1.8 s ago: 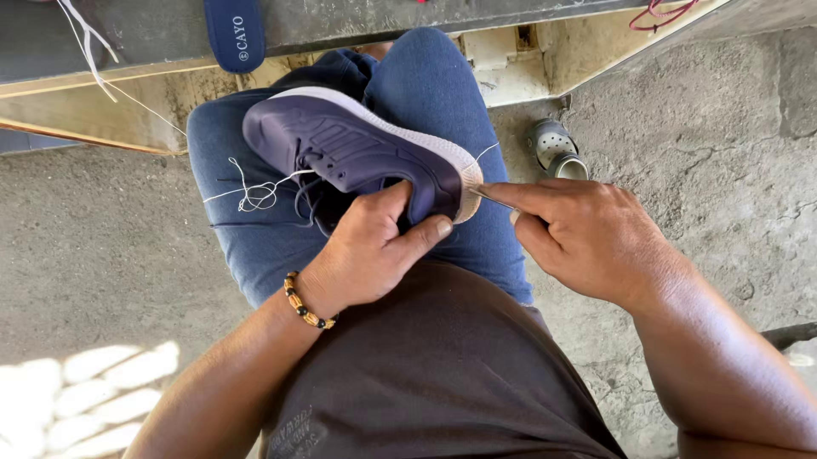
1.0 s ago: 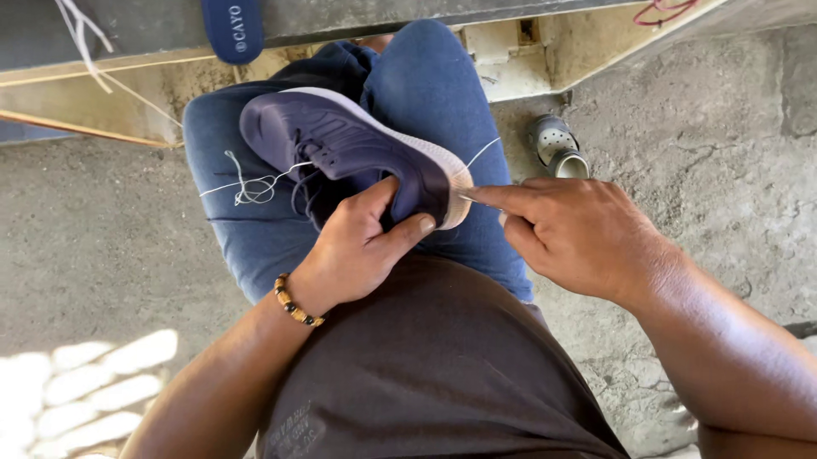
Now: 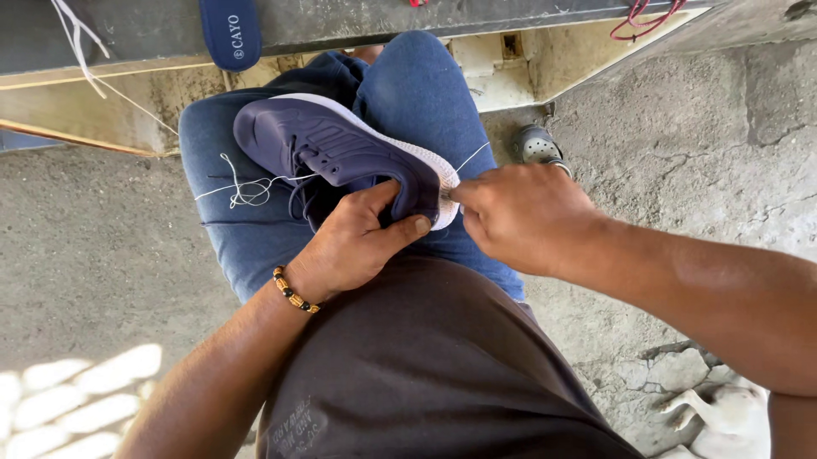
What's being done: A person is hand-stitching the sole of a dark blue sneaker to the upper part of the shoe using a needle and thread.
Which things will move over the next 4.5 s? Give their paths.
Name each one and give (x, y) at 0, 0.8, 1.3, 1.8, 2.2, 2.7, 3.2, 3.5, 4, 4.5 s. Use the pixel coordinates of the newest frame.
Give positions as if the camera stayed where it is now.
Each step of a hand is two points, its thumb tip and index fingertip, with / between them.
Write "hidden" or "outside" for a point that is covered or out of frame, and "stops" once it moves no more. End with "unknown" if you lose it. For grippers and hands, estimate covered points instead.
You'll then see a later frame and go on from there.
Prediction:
dark blue sneaker: (345, 156) (355, 136) (357, 133) (359, 143) (360, 143) (359, 127) (361, 122) (362, 117) (356, 114) (363, 135)
stitching awl: (449, 195) (487, 165) (482, 151) (491, 147) (494, 151) (477, 147) (496, 144) (487, 146) (485, 147) (498, 153)
white stitching thread: (250, 190) (259, 189) (254, 194) (295, 158) (286, 173) (271, 166) (275, 164) (235, 179) (282, 167) (368, 165)
left hand: (421, 221)/(407, 225) (413, 187)/(383, 207) (378, 187)/(364, 180) (313, 173)/(277, 160) (269, 181)/(270, 173) (387, 179)/(392, 166) (376, 174)/(377, 178) (383, 175)/(387, 181) (396, 149)/(406, 149) (359, 177)/(363, 164)
right hand: (468, 208)/(462, 211) (470, 175)/(482, 165) (477, 148)/(480, 146) (478, 153)/(479, 140) (478, 156)/(479, 143) (485, 147)/(485, 140) (485, 150)/(478, 136) (485, 151)/(476, 139) (485, 154)/(479, 137) (481, 163)/(480, 143)

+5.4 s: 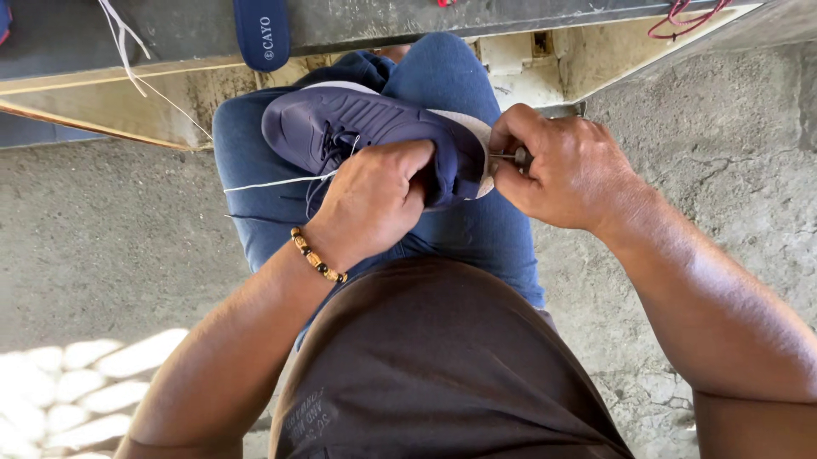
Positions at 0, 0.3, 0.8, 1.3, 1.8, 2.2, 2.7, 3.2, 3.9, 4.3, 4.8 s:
dark blue sneaker: (375, 133) (375, 132) (376, 127) (383, 129) (383, 140) (382, 134) (384, 133) (386, 141) (390, 136) (393, 149) (389, 138)
stitching awl: (516, 157) (513, 159) (534, 164) (542, 179) (529, 174) (534, 167) (526, 170) (526, 158) (529, 151) (540, 156) (538, 151)
white stitching thread: (306, 179) (305, 190) (305, 187) (317, 175) (336, 149) (300, 170) (321, 167) (316, 177) (314, 184) (336, 164) (268, 188)
left hand: (405, 187)/(414, 179) (399, 191)/(400, 188) (419, 164)/(418, 141) (402, 179)/(411, 162) (310, 177)/(304, 141) (412, 200)/(403, 173) (446, 212)/(417, 189) (453, 210)/(424, 206) (457, 207)/(429, 190) (295, 167)/(297, 155) (380, 185)/(411, 169)
right hand: (508, 169)/(501, 146) (490, 171)/(500, 147) (492, 181)/(516, 162) (490, 195)/(511, 180) (490, 176)/(511, 171) (531, 171)/(520, 155) (498, 173)/(501, 180) (511, 169)/(512, 178) (500, 161)/(516, 175) (530, 165)/(525, 160) (534, 155)/(520, 141)

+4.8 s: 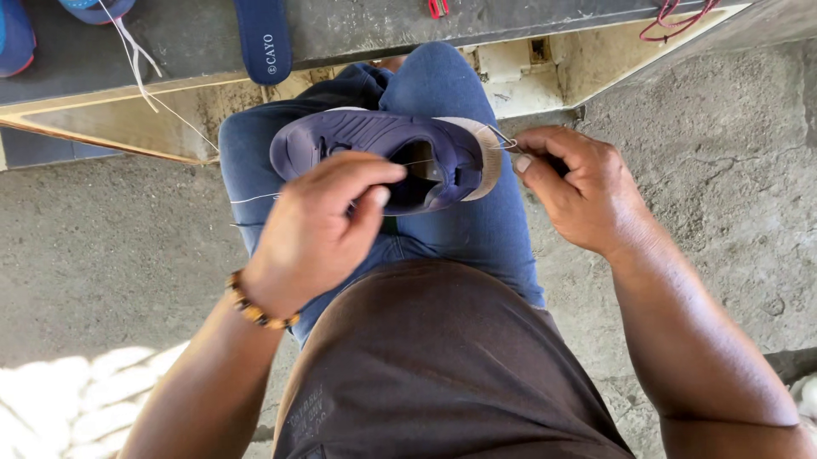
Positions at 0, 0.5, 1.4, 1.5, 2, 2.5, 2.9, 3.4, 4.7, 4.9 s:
stitching awl: (529, 154) (525, 163) (522, 165) (520, 165) (517, 170) (519, 166) (518, 165) (527, 165) (515, 161) (515, 161)
white stitching thread: (271, 195) (305, 200) (301, 199) (299, 199) (305, 198) (305, 198) (282, 191) (327, 188) (323, 194) (319, 195)
left hand: (376, 190)/(404, 174) (413, 196)/(406, 191) (414, 181)/(395, 193) (414, 181)/(397, 196) (417, 190)/(403, 202) (417, 191)/(410, 206) (422, 194)/(415, 216) (455, 212)/(427, 200) (452, 219)/(433, 194) (454, 214)/(436, 190)
right hand: (525, 158)/(511, 145) (517, 166)/(510, 150) (514, 171)/(505, 158) (514, 171)/(505, 161) (506, 177)/(504, 159) (513, 175)/(506, 161) (518, 172)/(507, 171) (528, 171)/(514, 168) (494, 169)/(506, 168) (489, 172)/(501, 167)

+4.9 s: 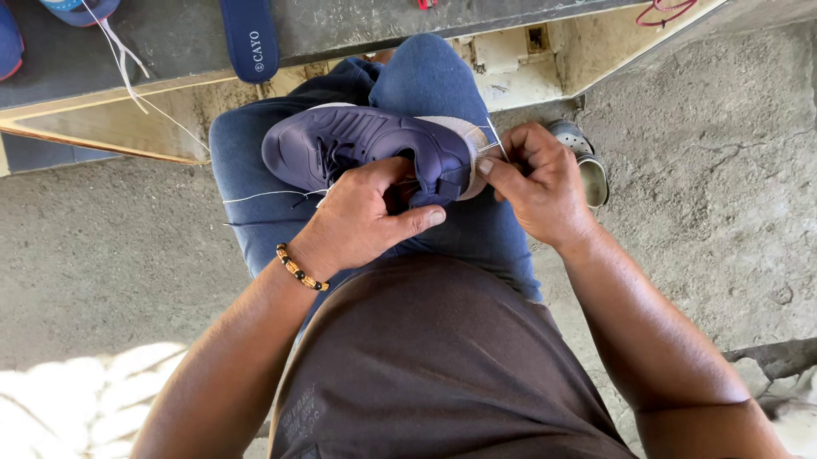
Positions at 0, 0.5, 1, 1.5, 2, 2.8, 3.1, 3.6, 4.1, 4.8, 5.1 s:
white stitching thread: (306, 193) (300, 192) (305, 186) (310, 189) (311, 189) (321, 181) (321, 183) stops
left hand: (443, 209)/(425, 184) (442, 210)/(421, 186) (449, 202)/(424, 189) (446, 212)/(407, 198) (444, 216)/(413, 200) (449, 213)/(420, 191) (449, 215)/(417, 196) (448, 215)/(418, 196) (449, 217)/(419, 194) (446, 208)/(416, 198) (446, 210)/(410, 198)
right hand: (480, 164)/(492, 160) (478, 162)/(492, 159) (482, 166)/(495, 167) (513, 159)/(503, 144) (507, 171)/(494, 171) (510, 165)/(500, 149) (522, 164)/(502, 150) (505, 171)/(497, 165) (501, 169)/(501, 162) (513, 169)/(497, 163) (513, 163)/(508, 138)

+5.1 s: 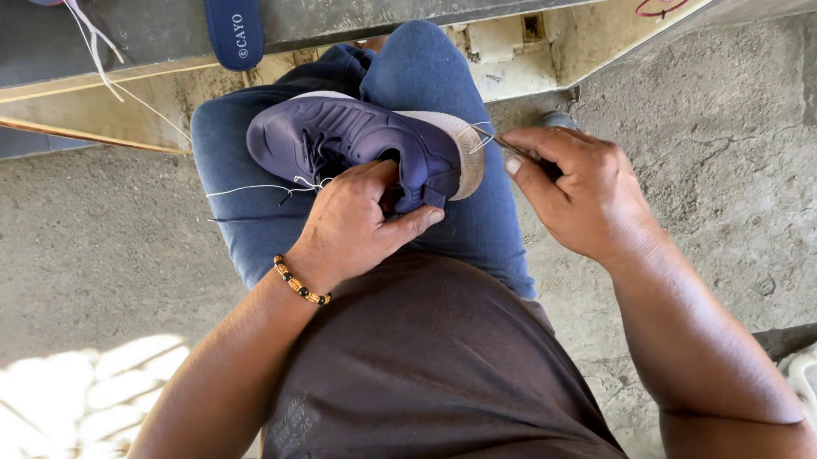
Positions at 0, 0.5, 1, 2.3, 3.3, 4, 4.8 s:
dark blue sneaker: (365, 143) (363, 148) (367, 165) (376, 153) (372, 158) (360, 158) (346, 157)
stitching awl: (513, 149) (512, 149) (511, 196) (510, 172) (503, 208) (469, 200) hidden
white stitching thread: (304, 185) (298, 190) (302, 202) (290, 200) (287, 216) stops
left hand: (439, 208)/(401, 195) (436, 224)/(393, 213) (419, 263)/(369, 247) (435, 222)/(388, 223) (416, 222)/(398, 230) (419, 226)/(388, 236) (417, 223)/(375, 229)
right hand: (508, 160)/(503, 134) (525, 157)/(501, 139) (512, 203)/(496, 186) (494, 195)/(486, 166) (511, 215)/(479, 191) (500, 214)/(469, 200) (460, 210)/(483, 207)

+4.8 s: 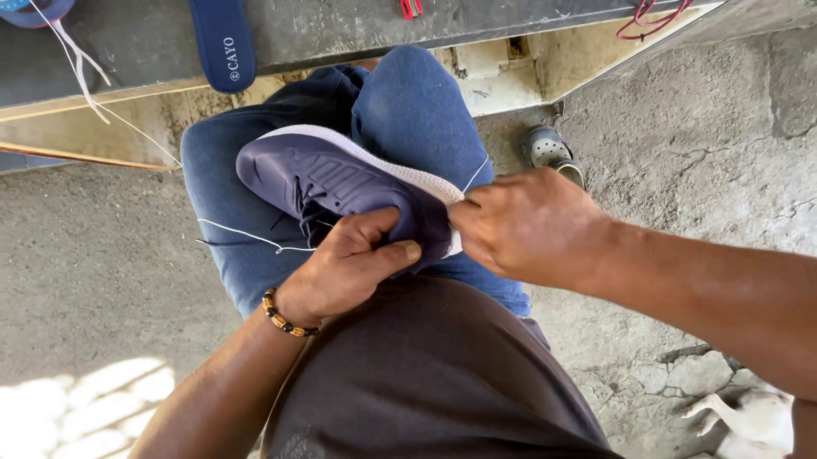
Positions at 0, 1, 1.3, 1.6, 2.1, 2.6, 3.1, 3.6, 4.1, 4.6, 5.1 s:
dark blue sneaker: (350, 186) (350, 155) (357, 157) (360, 154) (368, 161) stops
stitching awl: hidden (468, 173) (474, 171) (505, 147) (504, 171) (501, 155) (505, 164) (579, 180) (540, 163) (506, 147) (550, 95)
white stitching thread: (278, 246) (236, 229) (270, 212) (284, 209) (344, 171) (238, 209) (269, 200) (267, 200) (511, 97) (384, 195) (485, 129)
left hand: (417, 246)/(376, 253) (367, 196)/(389, 186) (380, 215)/(391, 206) (385, 205)/(397, 187) (284, 172)/(303, 153) (355, 204)/(367, 184) (389, 212)/(405, 199) (396, 211)/(414, 185) (388, 216)/(384, 219) (369, 202)/(367, 203) (382, 211)/(376, 215)
right hand: (460, 233)/(482, 230) (468, 181)/(479, 162) (467, 187)/(483, 170) (469, 198)/(505, 156) (454, 199)/(490, 188) (519, 153)/(489, 148) (523, 168)/(500, 155) (568, 161)/(542, 167) outside (493, 153)/(459, 130) (513, 97)/(524, 97)

